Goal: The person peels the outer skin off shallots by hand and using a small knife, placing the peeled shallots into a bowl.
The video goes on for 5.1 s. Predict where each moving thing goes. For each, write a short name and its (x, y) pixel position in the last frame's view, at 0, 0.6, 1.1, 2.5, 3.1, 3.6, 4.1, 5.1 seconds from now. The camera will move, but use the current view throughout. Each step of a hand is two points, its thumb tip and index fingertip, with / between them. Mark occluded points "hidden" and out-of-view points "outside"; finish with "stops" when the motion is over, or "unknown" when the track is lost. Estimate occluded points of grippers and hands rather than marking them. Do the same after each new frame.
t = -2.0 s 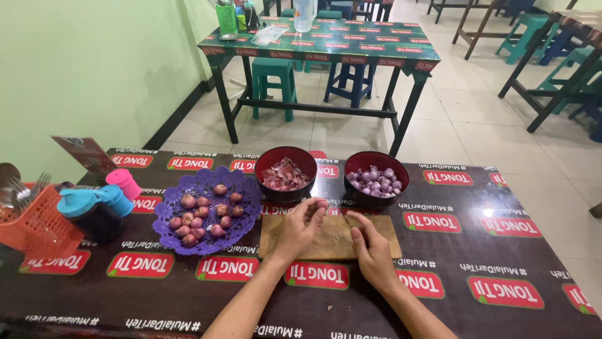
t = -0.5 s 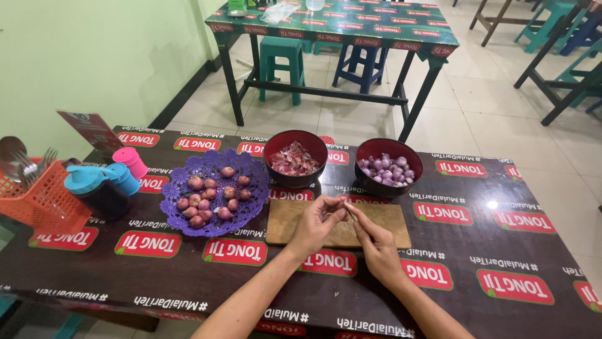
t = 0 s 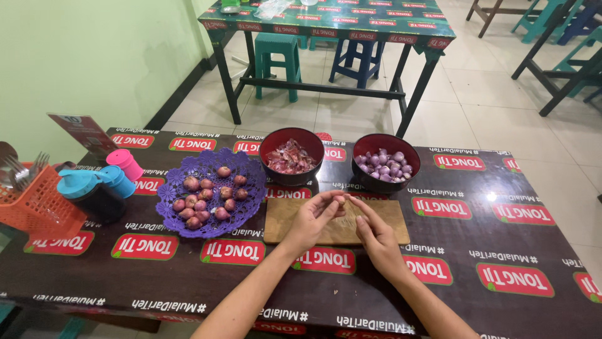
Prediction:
small purple shallot: (340, 200) (325, 193) (334, 195) (321, 190) (315, 183) (315, 180) (315, 181) (312, 187)
small red-handled knife: (353, 218) (355, 215) (341, 211) (335, 199) (330, 199) stops
left hand: (336, 203)/(344, 194) (326, 198)/(327, 182) (330, 203)/(337, 187) (318, 195)/(323, 180) (313, 184)/(318, 168) (313, 183)/(317, 167) (313, 183)/(317, 167) (312, 191)/(314, 174)
right hand: (358, 220)/(351, 197) (347, 218)/(348, 203) (343, 220)/(337, 198) (340, 208)/(331, 189) (336, 208)/(325, 192) (336, 208)/(325, 191) (336, 206)/(325, 190) (334, 212)/(323, 196)

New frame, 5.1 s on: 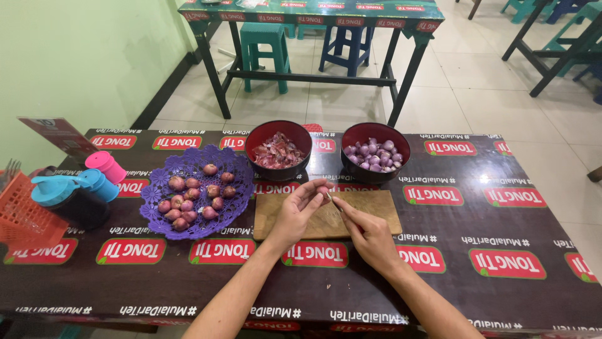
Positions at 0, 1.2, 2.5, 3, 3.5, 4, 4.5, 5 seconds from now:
small purple shallot: (322, 191) (313, 198) (318, 208) (317, 211) (320, 209) (314, 200) stops
small red-handled knife: (337, 206) (330, 218) (330, 221) (332, 222) (333, 219) (336, 213) (330, 218) (329, 216)
left hand: (322, 195)/(325, 178) (316, 204)/(316, 183) (318, 214)/(320, 194) (316, 217)/(320, 197) (322, 214)/(325, 196) (313, 205)/(316, 189) (319, 209)/(318, 192) (317, 207)/(316, 193)
right hand: (343, 217)/(333, 201) (333, 226)/(323, 206) (334, 230)/(325, 206) (335, 227)/(325, 207) (338, 226)/(326, 206) (339, 221)/(330, 199) (334, 223)/(326, 196) (333, 224)/(323, 203)

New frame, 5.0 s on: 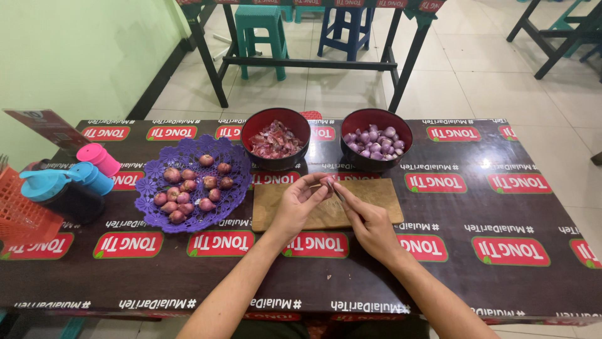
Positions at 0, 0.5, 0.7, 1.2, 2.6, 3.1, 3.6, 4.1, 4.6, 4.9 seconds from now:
small purple shallot: (327, 182) (331, 186) (330, 187) (332, 191) (334, 194) stops
small red-handled knife: (340, 197) (345, 198) (344, 201) (346, 203) (347, 207) (351, 206) (351, 207) (346, 210) (348, 210) (353, 207)
left hand: (327, 188)/(326, 174) (331, 195)/(329, 178) (331, 194)/(329, 178) (332, 198)/(329, 181) (337, 203)/(333, 186) stops
right hand: (344, 205)/(334, 184) (351, 206)/(338, 184) (349, 208)/(337, 185) (353, 212)/(341, 190) (353, 218)/(342, 198) (356, 215)/(345, 191) (356, 213)/(345, 194) (350, 219)/(337, 197) (354, 218)/(344, 193) (356, 214)/(345, 193)

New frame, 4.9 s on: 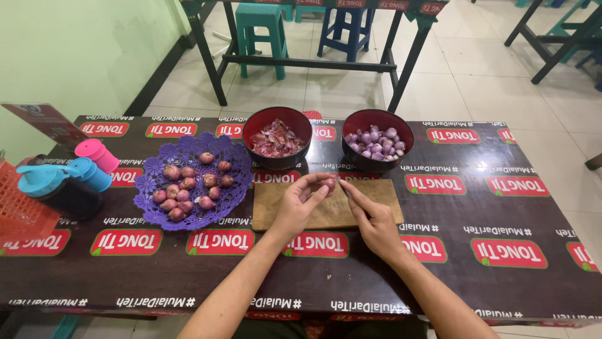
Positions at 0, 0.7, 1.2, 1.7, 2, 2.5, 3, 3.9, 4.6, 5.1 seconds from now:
small purple shallot: (329, 184) (331, 185) (334, 182) (331, 186) (326, 182) (326, 179) (332, 182) (332, 185) (320, 177) (320, 176)
left hand: (329, 187)/(329, 173) (332, 190)/(330, 174) (332, 190)/(331, 171) (331, 189)/(331, 174) (326, 185)/(327, 172) (327, 186)/(326, 168) (329, 189)/(332, 172) (332, 189)/(333, 174) (313, 176)/(322, 164) (317, 179)/(319, 166)

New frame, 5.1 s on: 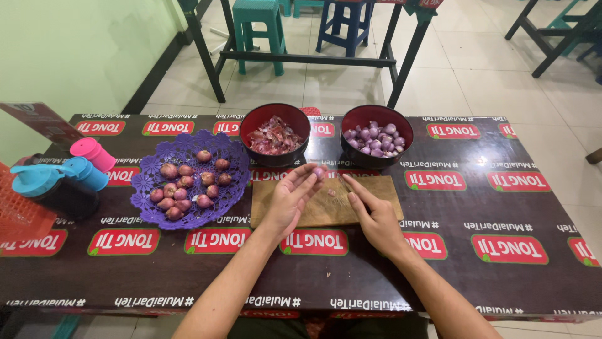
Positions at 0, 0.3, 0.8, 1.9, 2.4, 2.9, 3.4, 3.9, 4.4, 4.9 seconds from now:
small purple shallot: (318, 172) (325, 177) (329, 184) (329, 181) (329, 183) (330, 185) (324, 182) (329, 181) stops
left hand: (315, 176)/(317, 163) (325, 183)/(324, 167) (328, 186)/(329, 172) (329, 187)/(330, 169) (329, 186)/(329, 171) (329, 190)/(328, 170) (321, 184)/(319, 171) (327, 187)/(324, 170) stops

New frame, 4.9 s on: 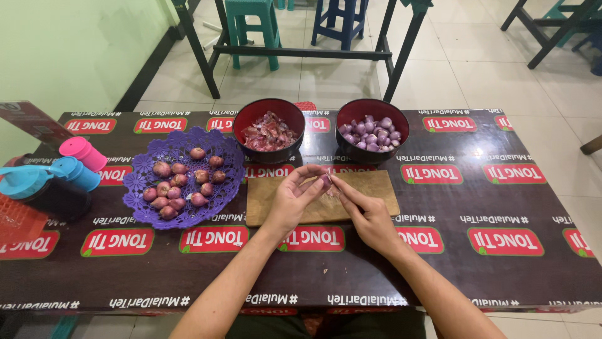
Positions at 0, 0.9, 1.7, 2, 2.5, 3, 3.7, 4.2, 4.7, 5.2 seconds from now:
right hand: (340, 196)/(331, 176) (346, 192)/(338, 168) (353, 188)/(339, 178) (348, 193)/(337, 173) (339, 199)/(328, 174) stops

